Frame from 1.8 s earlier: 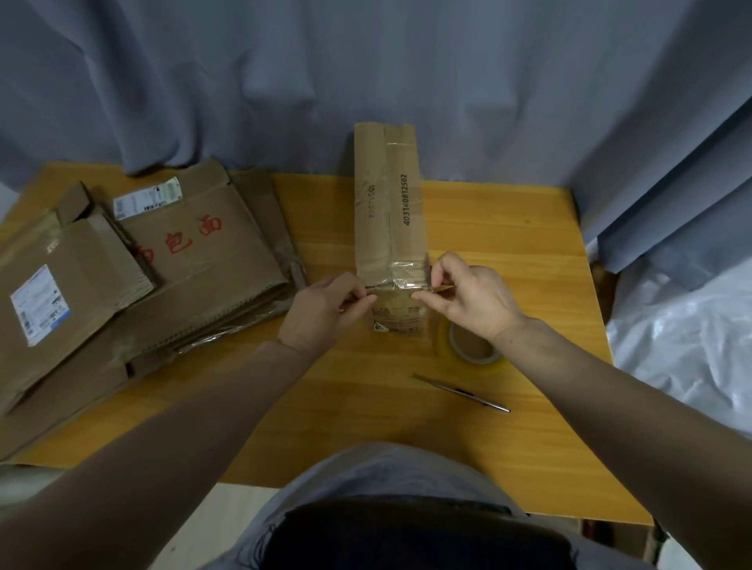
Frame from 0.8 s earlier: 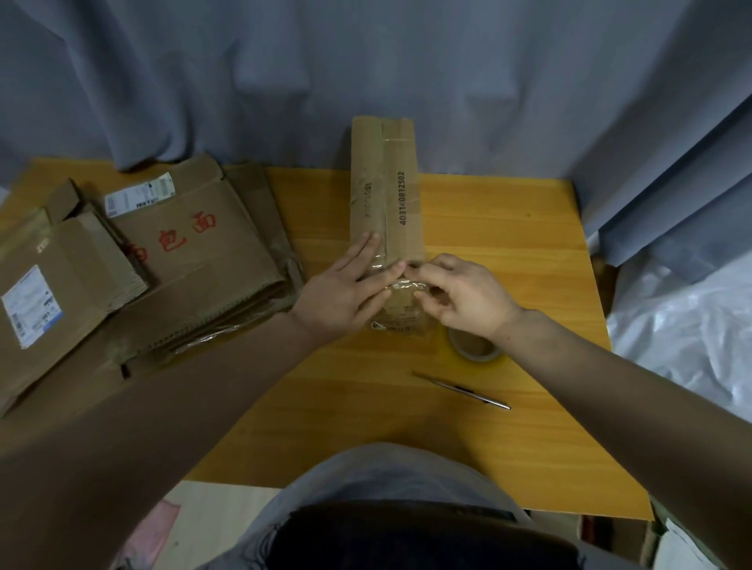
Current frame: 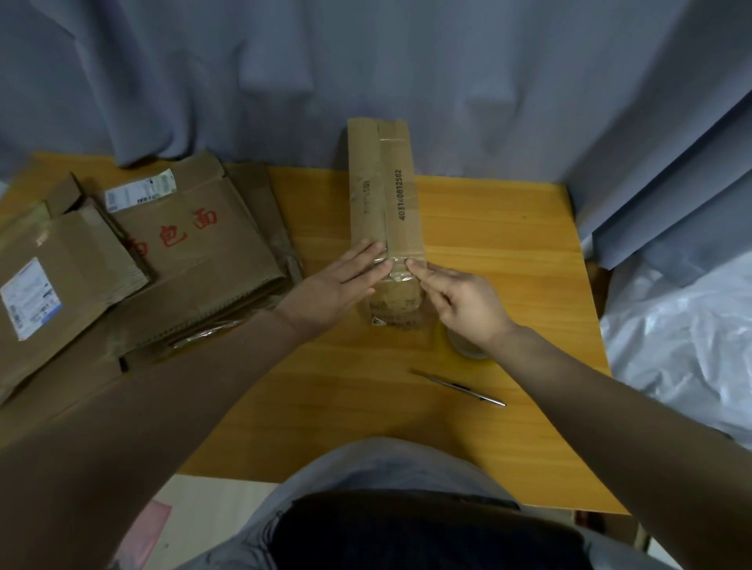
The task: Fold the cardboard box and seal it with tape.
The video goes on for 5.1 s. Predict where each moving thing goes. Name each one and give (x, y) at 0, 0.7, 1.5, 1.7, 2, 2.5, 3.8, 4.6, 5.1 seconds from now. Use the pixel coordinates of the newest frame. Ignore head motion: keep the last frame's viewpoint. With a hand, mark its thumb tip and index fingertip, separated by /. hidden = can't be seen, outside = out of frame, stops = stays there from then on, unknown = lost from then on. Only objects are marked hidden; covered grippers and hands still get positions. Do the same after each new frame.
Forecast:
narrow brown cardboard box: (385, 221) (388, 221) (386, 224) (386, 223) (384, 223) (387, 220) (386, 216) (393, 202) (358, 226)
left hand: (373, 289)/(385, 261) (383, 281)/(379, 263) (393, 279)/(391, 266) (376, 291)/(382, 256) (383, 284)/(380, 263) (386, 284)/(391, 271) (373, 258)/(347, 226) (368, 259)/(353, 222) (387, 190)/(306, 171)
right hand: (426, 291)/(407, 264) (414, 286)/(409, 264) (422, 286)/(405, 260) (437, 298)/(410, 261) (408, 286)/(406, 266) (412, 285)/(410, 269) (379, 275)/(383, 245) (400, 265)/(423, 221) (374, 304)/(360, 266)

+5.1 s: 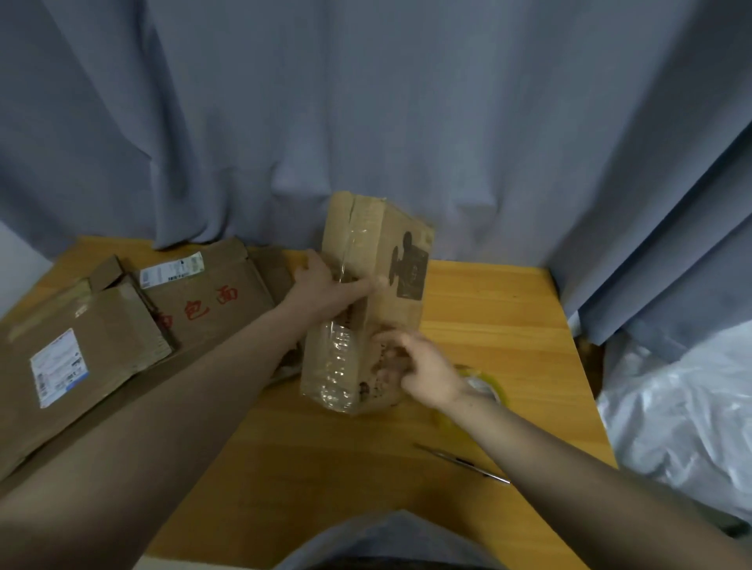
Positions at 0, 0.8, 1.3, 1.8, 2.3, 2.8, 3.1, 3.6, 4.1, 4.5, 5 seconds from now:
narrow brown cardboard box: (368, 303) (397, 290) (402, 274) (405, 318) (404, 317) (407, 324) stops
yellowish packing tape roll: (475, 397) (475, 397) (475, 397) (473, 402) (477, 401) (526, 419) (539, 422) (556, 400) (581, 363) (564, 334) (552, 331)
left hand: (393, 276)/(325, 258) (376, 296)/(346, 275) (415, 321)/(327, 214) (463, 330)/(476, 238) (448, 324)/(455, 281) (508, 367)/(490, 369) (514, 380)/(507, 371) (519, 342)/(515, 351) (496, 239)/(495, 247) (495, 244)/(496, 251) (488, 263)/(491, 267)
right hand: (381, 373)/(369, 338) (446, 252)/(458, 244) (456, 250)/(458, 251) (492, 395)/(486, 391) (483, 421)/(475, 404) (556, 459)/(548, 441) (566, 462)/(556, 442) (582, 427)/(557, 409) (576, 352)/(563, 356) (569, 302)/(553, 346) (556, 298)/(544, 343)

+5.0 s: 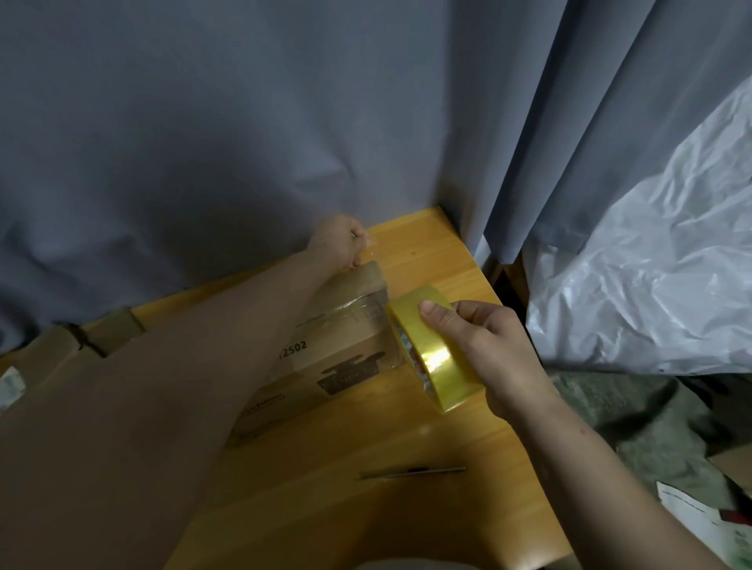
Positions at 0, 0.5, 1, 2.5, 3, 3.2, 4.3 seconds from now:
narrow brown cardboard box: (311, 356) (307, 355) (296, 354) (285, 360) (289, 365) (311, 332) (320, 323)
yellowish packing tape roll: (435, 347) (433, 352) (428, 401) (417, 403) (413, 415) (411, 445) (396, 426)
slim metal utility knife: (414, 472) (414, 472) (414, 472) (414, 472) (464, 469) (541, 424) (399, 333)
left hand: (362, 242)/(365, 249) (367, 243)/(363, 261) (375, 253)/(368, 273) (396, 344)/(363, 252) (390, 348)/(367, 262) (411, 380)/(425, 292) (415, 380)/(391, 376)
right hand: (422, 310)/(441, 340) (426, 311)/(443, 344) (415, 363)/(415, 382) (448, 431)/(445, 427) (488, 480)/(472, 445) (536, 450)/(531, 442) (391, 364)/(411, 279)

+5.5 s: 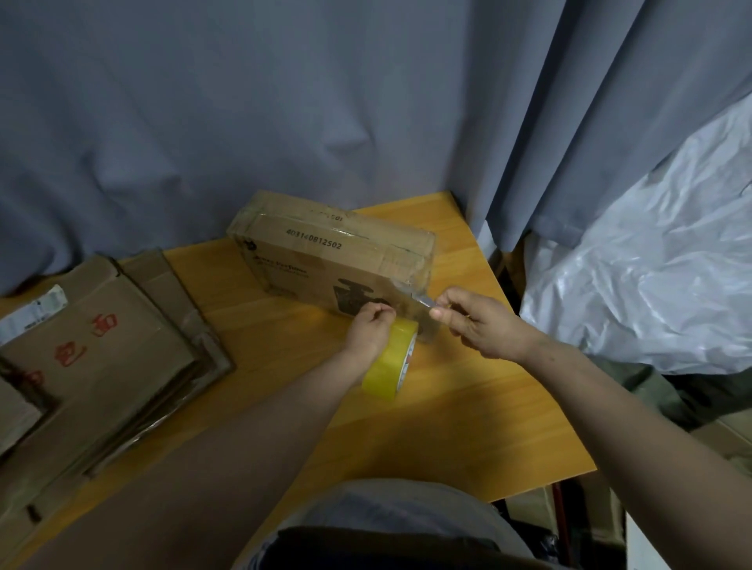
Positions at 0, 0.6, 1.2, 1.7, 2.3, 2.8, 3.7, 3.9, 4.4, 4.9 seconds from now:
yellowish packing tape roll: (390, 358) (383, 359) (383, 361) (383, 361) (379, 355) (356, 367) (333, 380) (335, 383) (338, 383) (344, 381)
slim metal utility knife: (423, 300) (432, 304) (431, 351) (448, 393) stops
left hand: (390, 310)/(394, 313) (383, 312)/(386, 315) (382, 310)/(385, 311) (386, 311)/(384, 313) (383, 308)/(384, 311) (356, 322)/(360, 327) (343, 351)/(334, 344) (334, 337)/(334, 347) (333, 341)/(337, 352) (345, 357)/(336, 349)
right hand: (432, 309)/(439, 319) (447, 302)/(437, 303) (444, 353)/(447, 357) (383, 281)/(391, 238) (404, 305)/(396, 253) (399, 298)/(390, 243) (348, 330)/(343, 334) (349, 332)/(344, 328) (345, 345)/(339, 330) (347, 337)/(346, 337)

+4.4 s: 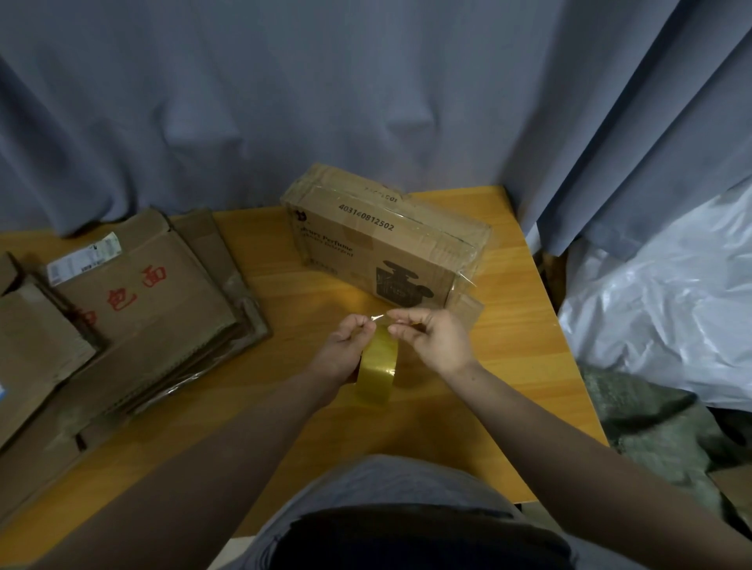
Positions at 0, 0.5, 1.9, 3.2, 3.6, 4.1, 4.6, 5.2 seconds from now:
narrow brown cardboard box: (383, 239) (383, 239) (383, 240) (369, 245) (363, 248) (365, 248) (360, 243) (358, 239)
yellowish packing tape roll: (377, 364) (384, 363) (338, 394) stops
left hand: (376, 322)/(380, 333) (386, 339)/(379, 330) (402, 295)/(395, 259) (375, 309)/(383, 274) (374, 311)/(375, 273) (375, 309)/(374, 309) (394, 301)/(392, 257) (389, 297)/(392, 261)
right hand: (388, 328)/(384, 312) (391, 320)/(389, 320) (488, 251)/(476, 238) (454, 282)/(433, 260) (429, 300)/(426, 282) (428, 296)/(426, 295) (413, 293)/(402, 268) (402, 295)/(410, 276)

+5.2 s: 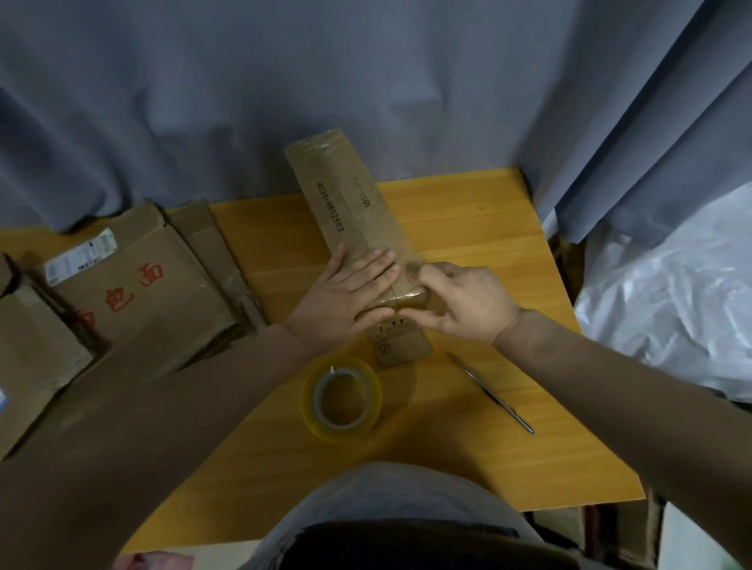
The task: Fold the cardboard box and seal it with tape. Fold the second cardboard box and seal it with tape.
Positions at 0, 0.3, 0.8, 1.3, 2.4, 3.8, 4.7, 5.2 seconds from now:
narrow brown cardboard box: (358, 237) (361, 237) (361, 237) (360, 238) (324, 251) (402, 230) (467, 191) (467, 191)
left hand: (391, 302)/(395, 262) (382, 300)/(398, 265) (377, 302)/(393, 260) (387, 303)/(388, 253) (358, 252)/(273, 234) (304, 202)/(277, 185) (327, 249)/(304, 234) (184, 372)/(151, 355)
right hand: (406, 302)/(414, 278) (422, 293)/(409, 277) (424, 296)/(414, 275) (415, 279)/(421, 278) (371, 288)/(374, 277) (488, 262)/(472, 210) (430, 266)/(414, 218) (280, 335)/(265, 313)

